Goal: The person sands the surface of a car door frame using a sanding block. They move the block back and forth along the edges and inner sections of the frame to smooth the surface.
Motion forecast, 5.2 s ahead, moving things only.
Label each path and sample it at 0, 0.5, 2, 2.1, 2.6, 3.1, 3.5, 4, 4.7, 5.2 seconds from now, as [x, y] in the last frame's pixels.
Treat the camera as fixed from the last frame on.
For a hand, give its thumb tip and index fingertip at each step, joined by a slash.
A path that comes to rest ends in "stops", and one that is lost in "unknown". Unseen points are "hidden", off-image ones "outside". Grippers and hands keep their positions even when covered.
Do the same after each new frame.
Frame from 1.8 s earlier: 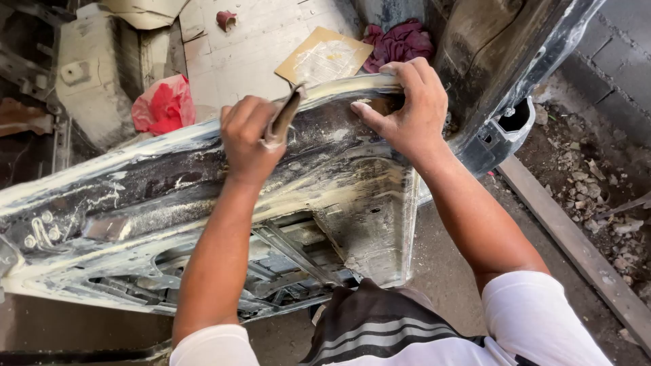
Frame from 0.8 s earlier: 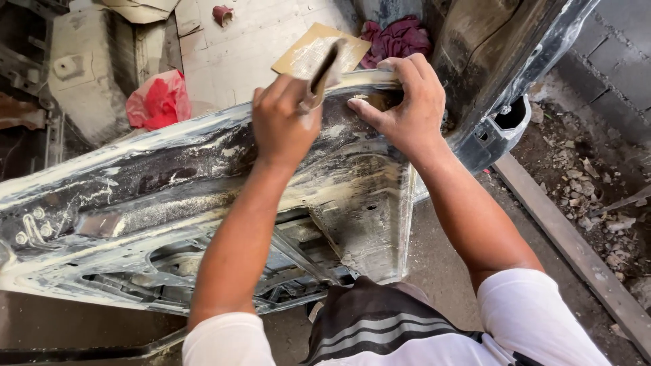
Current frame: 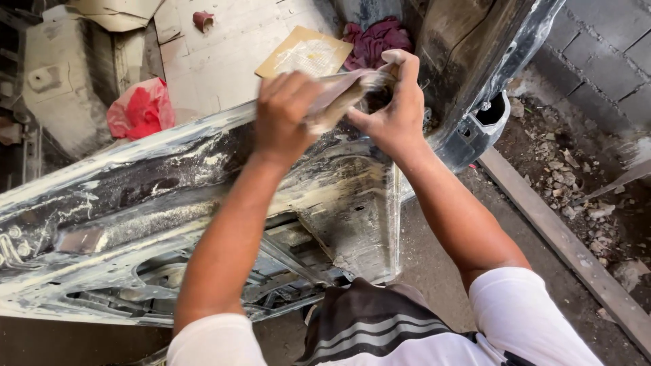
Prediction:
maroon sandpaper-wrapped sanding block: [341, 99] [297, 118] [386, 54] [367, 51] [275, 64] [97, 123] [64, 140] [47, 150] [206, 120] [231, 154]
stripped car door with filler patches: [216, 208] [216, 208] [211, 208] [212, 207] [212, 206] [156, 241] [166, 239] [204, 228] [228, 230] [240, 230]
left hand: [346, 96]/[324, 95] [316, 113]/[289, 104] [373, 86]/[349, 80] [360, 83]/[339, 74] [274, 100]/[256, 100] [136, 146]/[118, 136] [104, 163]/[83, 149] [84, 171]/[62, 162] [182, 131]/[178, 131] [197, 149]/[203, 150]
right hand: [342, 100]/[387, 55] [342, 105]/[382, 56] [406, 65]/[396, 49] [421, 61]/[400, 49] [398, 66]/[394, 56] [243, 143]/[259, 96] [168, 178]/[185, 128] [201, 183]/[197, 127] [225, 155]/[238, 98] [244, 153]/[248, 103]

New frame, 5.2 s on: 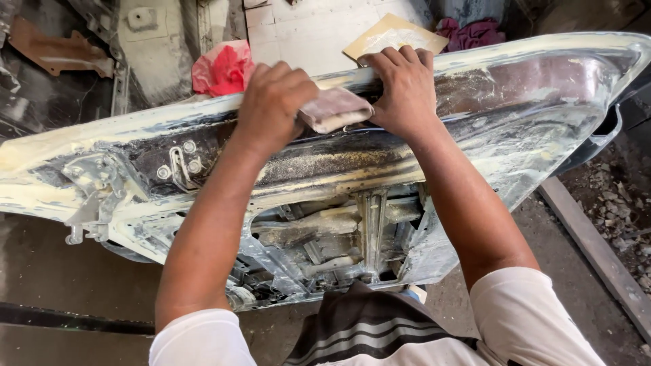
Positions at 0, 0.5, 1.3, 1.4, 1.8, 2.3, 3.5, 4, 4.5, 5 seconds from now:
maroon sandpaper-wrapped sanding block: [334, 109] [323, 111] [308, 97] [307, 98] [345, 102] [252, 84] [305, 118] [316, 115] [312, 105] [275, 111]
left hand: [300, 98]/[312, 98] [304, 93]/[299, 100] [287, 102]/[294, 86] [290, 107]/[295, 87] [314, 102]/[324, 93] [258, 90]/[248, 88] [293, 119]/[293, 100] [291, 116]/[307, 95] [287, 110]/[308, 93] [281, 120]/[284, 99]
right hand: [347, 110]/[366, 60] [343, 101]/[364, 56] [355, 105]/[371, 55] [350, 104]/[369, 57] [357, 96]/[373, 59] [338, 104]/[366, 59] [324, 103]/[351, 73] [326, 102]/[353, 73] [331, 107]/[353, 70] [328, 110]/[351, 71]

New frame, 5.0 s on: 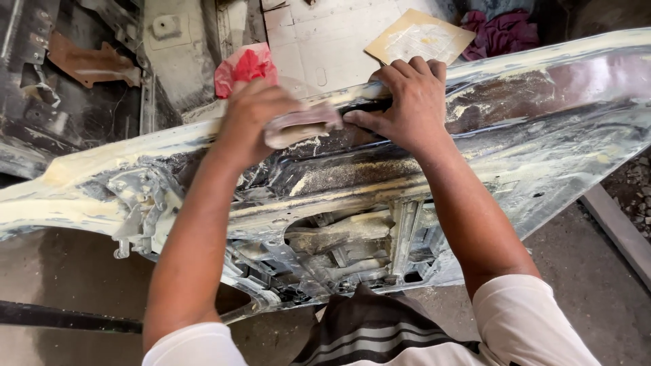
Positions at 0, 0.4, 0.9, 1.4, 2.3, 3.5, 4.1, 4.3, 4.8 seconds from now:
maroon sandpaper-wrapped sanding block: [301, 125] [300, 137] [223, 146] [269, 142] [248, 148] [228, 143] [223, 138] [215, 144] [211, 148]
stripped car door with filler patches: [351, 195] [348, 196] [348, 200] [341, 197] [343, 196] [332, 198] stops
left hand: [307, 134]/[310, 113] [288, 126]/[296, 122] [241, 144]/[230, 132] [252, 125]/[266, 125] [256, 142]/[254, 131] [214, 129]/[216, 129] [222, 131]/[216, 120] [207, 134]/[206, 129] [207, 129]/[210, 129]
right hand: [353, 121]/[377, 82] [356, 121]/[377, 81] [295, 127]/[314, 93] [324, 126]/[352, 85] [326, 128]/[353, 87] [273, 127]/[290, 95] [271, 128]/[292, 98] [271, 127]/[292, 96] [269, 141]/[290, 94]

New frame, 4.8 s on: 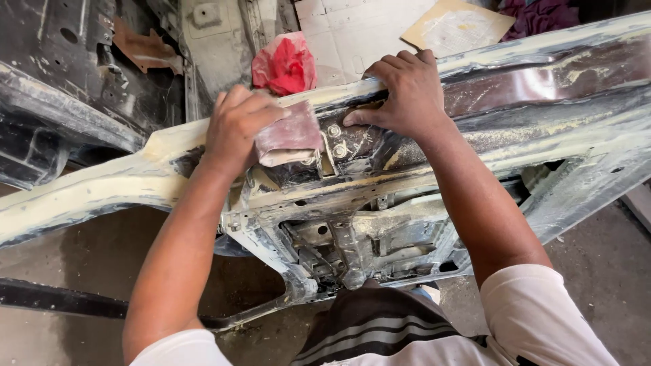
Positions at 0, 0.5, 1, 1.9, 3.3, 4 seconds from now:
maroon sandpaper-wrapped sanding block: [288, 133] [338, 125] [374, 115] [371, 116] [351, 123] [411, 108]
left hand: [284, 114]/[289, 114] [325, 105]/[331, 106] [347, 102]/[356, 100] [352, 102]/[358, 99] [337, 118]/[350, 108] [381, 95]/[392, 93]
right hand: [349, 125]/[374, 76] [357, 120]/[373, 79] [385, 102]/[402, 72] [391, 105]/[401, 67] [412, 119]/[433, 57] [418, 94]/[440, 52]

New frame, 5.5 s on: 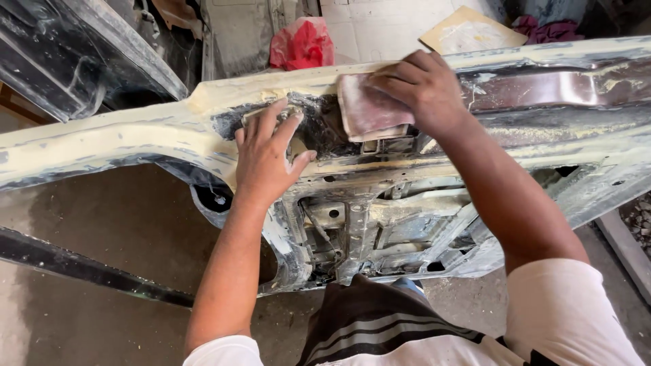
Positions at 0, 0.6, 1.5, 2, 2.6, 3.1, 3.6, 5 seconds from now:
maroon sandpaper-wrapped sanding block: [372, 106] [321, 110] [318, 115] [328, 116] [360, 113] [360, 110] [362, 113] [356, 110]
left hand: [312, 158]/[299, 117] [311, 158]/[291, 126] [315, 160]/[288, 122] [316, 160]/[281, 118] [316, 160]/[280, 123] [313, 159]/[279, 125] [314, 161]/[281, 128] [315, 163]/[283, 130]
right hand: [377, 86]/[374, 82] [339, 94]/[324, 85] [339, 99]/[323, 88] [346, 96]/[332, 85] [377, 94]/[364, 85] [376, 91]/[366, 77] [382, 93]/[370, 81] [375, 87]/[367, 78]

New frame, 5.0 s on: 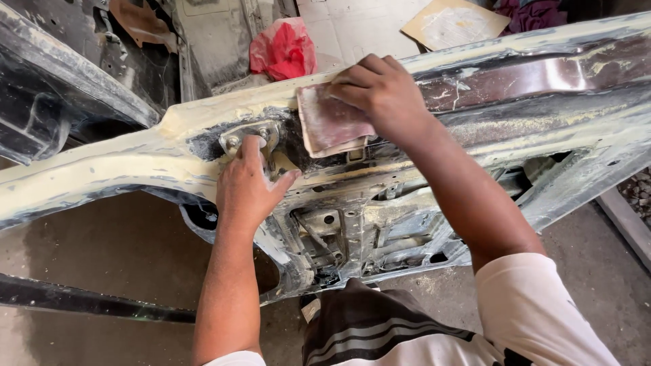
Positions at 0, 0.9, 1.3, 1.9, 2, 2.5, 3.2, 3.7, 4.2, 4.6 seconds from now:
maroon sandpaper-wrapped sanding block: [333, 119] [318, 122] [353, 107] [300, 118] [305, 114] [324, 111] [351, 98] [349, 98] [356, 96] [421, 70]
right hand: [349, 95]/[340, 87] [321, 104]/[314, 90] [355, 92]/[350, 83] [313, 103]/[310, 87] [320, 99]/[314, 85] [338, 94]/[333, 81] [358, 88]/[354, 73] [344, 91]/[350, 77] [352, 91]/[359, 76] [409, 64]/[409, 63]

